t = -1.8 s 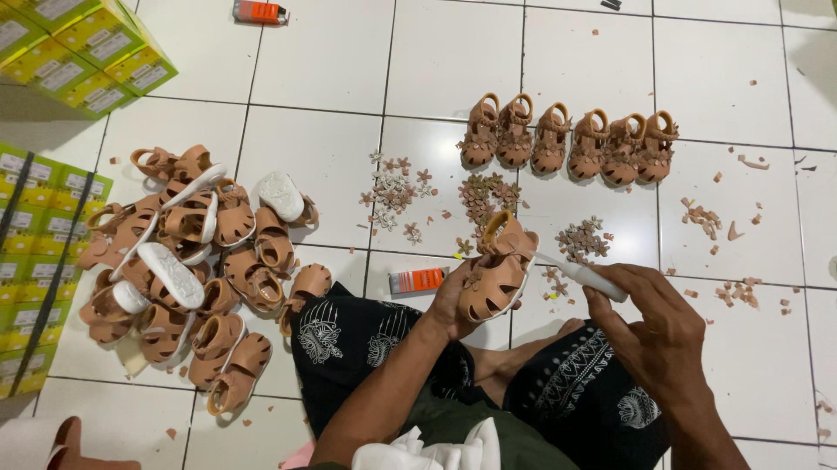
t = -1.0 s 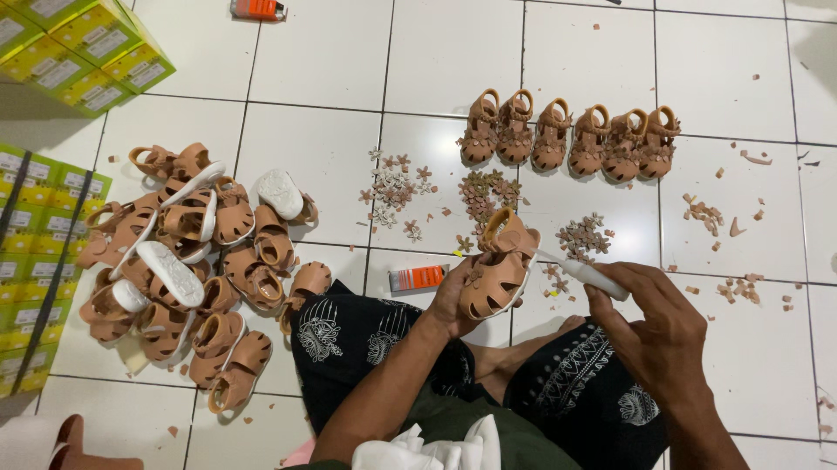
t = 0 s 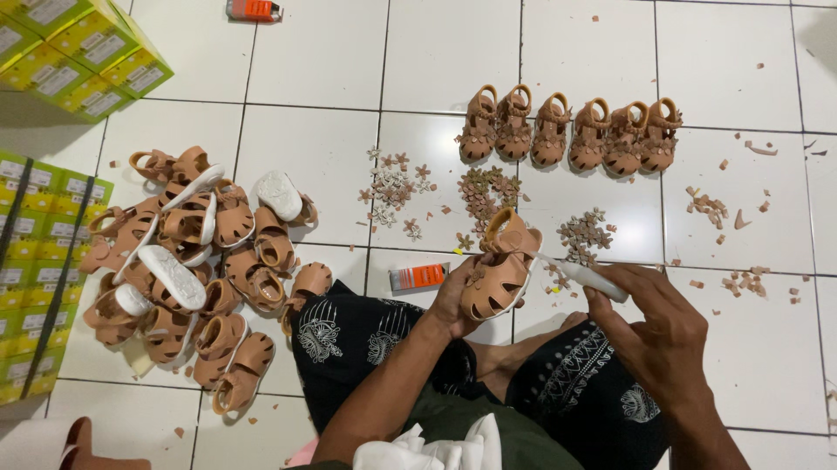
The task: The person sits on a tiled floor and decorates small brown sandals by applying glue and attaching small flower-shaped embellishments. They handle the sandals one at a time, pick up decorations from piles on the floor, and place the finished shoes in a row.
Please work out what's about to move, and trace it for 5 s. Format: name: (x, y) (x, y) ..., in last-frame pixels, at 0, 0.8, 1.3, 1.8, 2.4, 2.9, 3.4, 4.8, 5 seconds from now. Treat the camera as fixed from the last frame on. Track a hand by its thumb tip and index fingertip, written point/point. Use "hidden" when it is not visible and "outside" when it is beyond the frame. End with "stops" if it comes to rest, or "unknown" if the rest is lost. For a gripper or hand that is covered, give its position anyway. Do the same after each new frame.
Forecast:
small brown sandal with white sole: (500, 269) (485, 256) (459, 237) (451, 240) (449, 245) (451, 246) (478, 261) (484, 272) (484, 272)
white glue bottle with thin nozzle: (590, 278) (595, 251) (546, 202) stops
small brown flower embellishment: hidden hidden hidden hidden hidden (498, 193) (531, 242) (509, 244) (509, 244)
left hand: (481, 250)/(512, 254) (461, 243)/(492, 239) (437, 228)/(462, 223) (431, 230)/(457, 230) (431, 237)/(452, 233) (431, 237)/(454, 234) (454, 249)/(483, 246) (470, 254)/(500, 260) (470, 255)/(499, 261)
right hand: (592, 293)/(599, 269) (596, 261)/(603, 243) (538, 194)/(551, 191) (533, 207)/(538, 205) (489, 200)/(496, 192) (497, 200)/(498, 196) (542, 238)/(536, 236) (518, 245)/(516, 250) (518, 244)/(518, 250)

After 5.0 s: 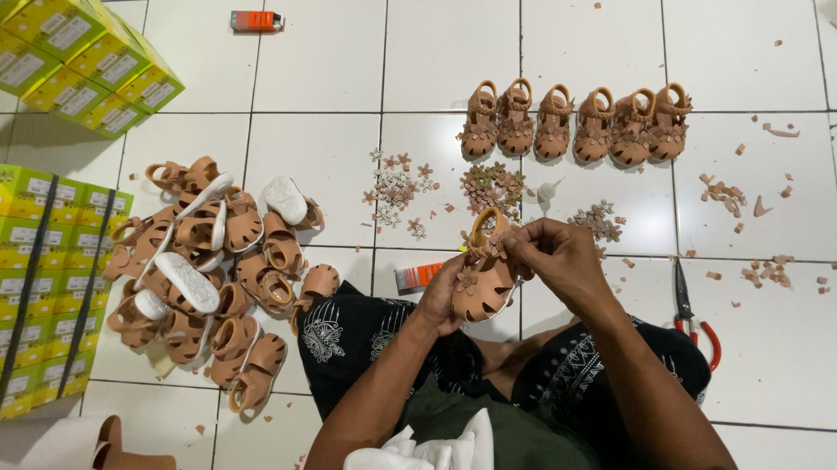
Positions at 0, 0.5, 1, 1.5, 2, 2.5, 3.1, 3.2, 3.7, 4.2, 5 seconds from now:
small brown sandal with white sole: (483, 269) (486, 276) (488, 297) (481, 304) (497, 253) (506, 257) (506, 258) (504, 257) (503, 250) (497, 232) (479, 245)
small brown flower embellishment: (504, 240) (518, 247) (533, 279) (513, 296) (537, 255) (543, 251) (539, 257) (537, 256) (542, 242) hidden hidden
left hand: (468, 252)/(497, 257) (468, 257)/(496, 264) (480, 269)/(506, 282) (484, 263)/(503, 277) (475, 253)/(486, 233) (485, 259)/(494, 233) (483, 264)/(492, 236) (482, 261)/(491, 237) (479, 261)/(485, 237) (504, 281)/(472, 225) (445, 236)/(458, 208)
right hand: (512, 240)/(512, 246) (530, 249)/(534, 253) (535, 286)/(524, 249) (521, 303)/(514, 296) (545, 263)/(542, 271) (553, 264)/(546, 270) (545, 268)/(541, 272) (549, 267)/(542, 264) (555, 249)/(556, 243) (532, 263)/(531, 240) (521, 273)/(505, 240)

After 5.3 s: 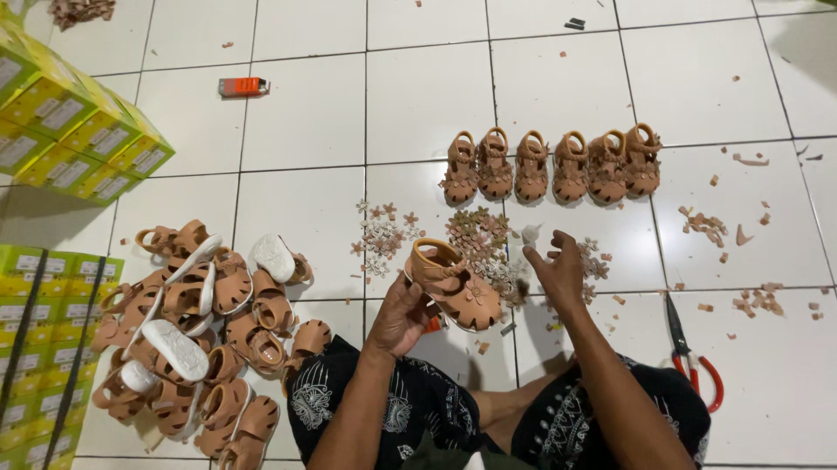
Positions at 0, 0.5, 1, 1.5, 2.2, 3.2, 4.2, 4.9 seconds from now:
small brown sandal with white sole: (452, 285) (436, 275) (435, 276) (438, 272) (441, 272) (442, 275) (441, 276) (430, 275)
white glue bottle with thin nozzle: (530, 236) (537, 240) (551, 321) (536, 316) (540, 316) (538, 318) (533, 322) (566, 252)
left hand: (419, 284)/(431, 254) (402, 279)/(417, 253) (404, 289)/(409, 259) (403, 285)/(414, 256) (406, 285)/(419, 258) (405, 286)/(416, 261) (405, 287)/(416, 263) (396, 289)/(405, 258)
right hand: (518, 244)/(547, 229) (525, 239)/(538, 233) (542, 337)/(549, 313) (529, 333)/(531, 305) (533, 336)/(537, 309) (533, 337)/(537, 310) (530, 338)/(535, 311) (555, 255)/(566, 243)

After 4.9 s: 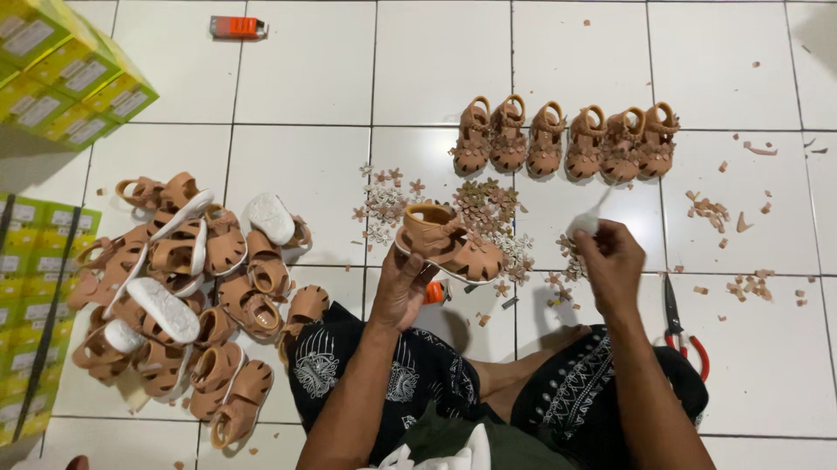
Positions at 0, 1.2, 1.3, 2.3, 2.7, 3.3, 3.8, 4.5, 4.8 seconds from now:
white glue bottle with thin nozzle: (583, 228) (543, 218) stops
tiny pale flower embellishment: hidden hidden (524, 264) (535, 257) (540, 254) (488, 268) (479, 264) stops
left hand: (414, 257)/(420, 226) (408, 261)/(414, 228) (410, 260)/(415, 228) (415, 257)/(420, 229) (417, 261)/(423, 229) (422, 261)/(428, 231) (429, 263)/(431, 234) (431, 267)/(433, 234) (434, 270)/(437, 236)
right hand: (573, 231)/(584, 220) (522, 260)/(530, 266) (523, 260)/(530, 266) (534, 254)/(537, 250) (545, 249)/(546, 248) (496, 277)/(494, 272) (488, 271)/(491, 272) (489, 271)/(493, 275) (490, 274)/(502, 275)

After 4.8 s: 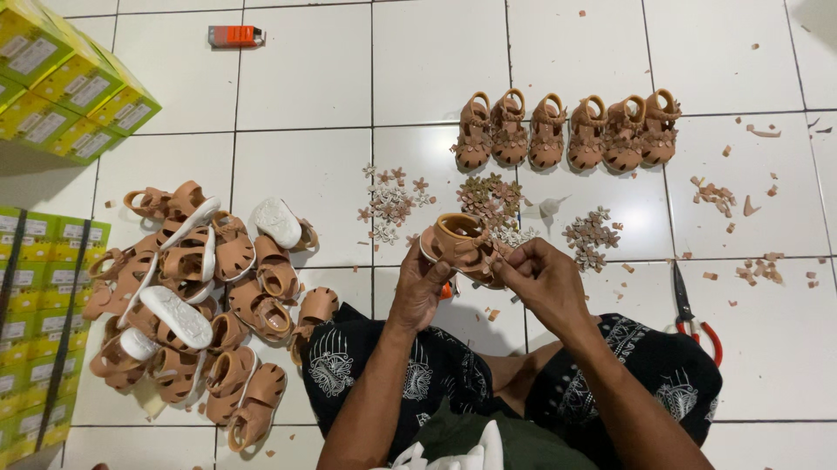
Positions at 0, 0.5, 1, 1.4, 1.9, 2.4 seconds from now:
small brown sandal with white sole: (464, 249) (481, 255) (503, 277) (513, 284) (514, 290) (517, 291)
tiny pale flower embellishment: (492, 260) (509, 274) hidden hidden hidden hidden
left hand: (445, 265)/(445, 232) (452, 259)/(461, 230) (479, 244)/(509, 250) (500, 249)/(519, 270) (505, 252)/(525, 275) (509, 255)/(524, 278)
right hand: (500, 267)/(512, 268) (519, 285)/(524, 283) (529, 295)/(529, 260) (506, 312)/(517, 307) (514, 321)/(517, 319) (509, 314)/(514, 315)

